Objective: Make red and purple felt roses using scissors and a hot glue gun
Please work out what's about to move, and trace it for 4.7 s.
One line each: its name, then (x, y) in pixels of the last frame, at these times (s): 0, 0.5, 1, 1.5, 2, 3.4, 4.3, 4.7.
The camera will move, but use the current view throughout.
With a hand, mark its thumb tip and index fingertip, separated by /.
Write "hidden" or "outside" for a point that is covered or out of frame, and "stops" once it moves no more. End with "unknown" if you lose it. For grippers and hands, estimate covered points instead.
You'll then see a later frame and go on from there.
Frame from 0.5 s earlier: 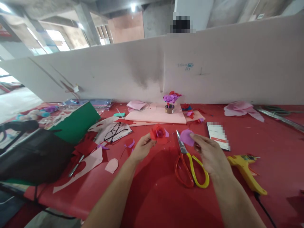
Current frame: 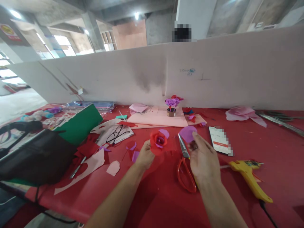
red and purple felt rose: (159, 140) (160, 139) (162, 143) (163, 144) (163, 144) (162, 140) (166, 143) (162, 139)
purple felt petal: (188, 134) (179, 139) (177, 139) (177, 138) (177, 138) (177, 140) (176, 138) (173, 137)
left hand: (163, 145)/(159, 140) (163, 147)/(165, 149) (159, 152)/(160, 155) (161, 151)/(160, 156) (161, 151)/(162, 155) (168, 146)/(171, 146) (160, 149)/(163, 152) (158, 147)/(161, 149)
right hand: (194, 131)/(194, 137) (183, 137)/(182, 138) (182, 139)/(179, 137) (181, 139)/(179, 137) (180, 139)/(178, 139) (180, 139)/(178, 137) (182, 141)/(178, 138) (186, 141)/(180, 136)

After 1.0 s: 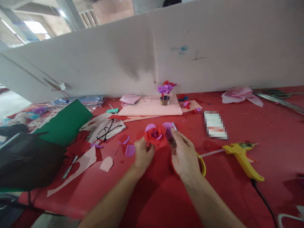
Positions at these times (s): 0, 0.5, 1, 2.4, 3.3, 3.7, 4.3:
red and purple felt rose: (154, 134) (155, 135) (155, 135) (154, 132) (157, 135) (154, 130) (146, 127)
purple felt petal: (168, 129) (167, 129) (167, 128) (168, 130) (167, 129) (165, 128) (154, 124)
left hand: (151, 144)/(152, 147) (152, 143)/(152, 148) (153, 143)/(154, 147) (160, 137)/(163, 137) (152, 141)/(155, 144) (150, 139)/(154, 141) (152, 132)/(155, 134)

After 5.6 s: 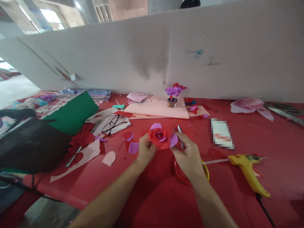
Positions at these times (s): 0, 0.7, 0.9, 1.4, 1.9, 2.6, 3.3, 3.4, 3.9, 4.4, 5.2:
red and purple felt rose: (160, 136) (163, 139) (161, 136) (161, 134) (162, 136) (151, 127) (143, 119) (144, 120) (154, 126) (162, 131) (164, 134)
purple felt petal: (173, 140) (176, 145) (174, 139) (174, 135) (175, 136) (155, 118) (145, 111) (146, 111) (153, 114) (160, 119) (162, 123)
red felt petal: hidden hidden hidden hidden hidden hidden hidden hidden (169, 131) (174, 131) (183, 137)
left hand: (158, 140)/(161, 142) (160, 141)/(164, 144) (158, 140)/(162, 141) (154, 140)/(159, 141) (154, 142)/(160, 141) (152, 133)/(152, 132) (147, 126)/(147, 125) (147, 126)/(147, 126) (155, 133)/(155, 131) (162, 136)/(163, 130) (167, 142)/(163, 138)
right hand: (170, 142)/(167, 135) (182, 134)/(182, 127) (194, 134)/(194, 131) (170, 137)/(174, 134) (186, 130)/(179, 136) (184, 131)/(184, 137) (183, 133)/(183, 128) (177, 134)/(177, 129) (169, 131)/(166, 131) (172, 139)/(178, 128) (175, 135)/(174, 134)

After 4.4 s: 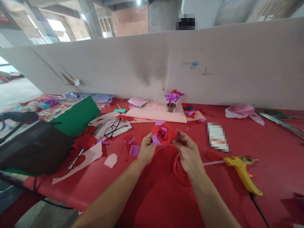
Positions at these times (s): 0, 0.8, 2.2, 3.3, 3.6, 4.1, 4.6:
purple felt petal: (160, 123) (162, 126) (162, 126) (163, 127) stops
red felt petal: (173, 134) (181, 140) (176, 136) (179, 134) stops
left hand: (163, 138)/(163, 133) (167, 144)/(164, 140) stops
right hand: (172, 141)/(177, 131) (174, 138)/(173, 137) (170, 141)/(170, 137) (176, 139)/(173, 134) (180, 138)/(176, 137) stops

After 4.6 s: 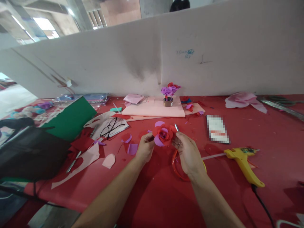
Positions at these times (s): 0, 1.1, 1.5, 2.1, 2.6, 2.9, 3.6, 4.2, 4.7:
yellow hot glue gun: (242, 160) (242, 160) (240, 157) (242, 164) (165, 166) (161, 167) (160, 166) (164, 167) (170, 168)
red and purple felt rose: (163, 134) (150, 136) stops
red felt petal: (172, 130) (160, 148) (156, 148) (148, 155) (150, 159) (149, 160) (149, 159) (151, 158) (151, 158)
left hand: (163, 141)/(161, 135) (162, 144)/(159, 143) (157, 145)/(154, 143) (152, 152)/(151, 152) (153, 153)/(152, 153) (153, 154)/(151, 153) (148, 156)/(152, 152) stops
right hand: (176, 133)/(171, 132) (184, 142)/(184, 142) (239, 160)/(250, 154) (229, 163)/(224, 163) (165, 170)/(172, 186) (160, 171)/(169, 184) (159, 170)/(169, 183) (163, 171)/(173, 184) (169, 172)/(179, 186)

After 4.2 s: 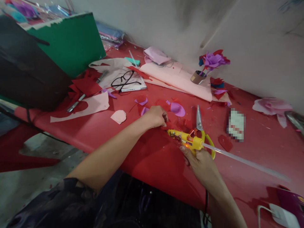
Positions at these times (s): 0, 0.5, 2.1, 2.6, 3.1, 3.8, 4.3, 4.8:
yellow hot glue gun: (190, 142) (197, 145) (222, 156) (208, 151) (193, 145) hidden hidden (277, 171)
right hand: (182, 145)/(186, 158) (188, 148)/(193, 161) (208, 158)/(206, 164) unknown

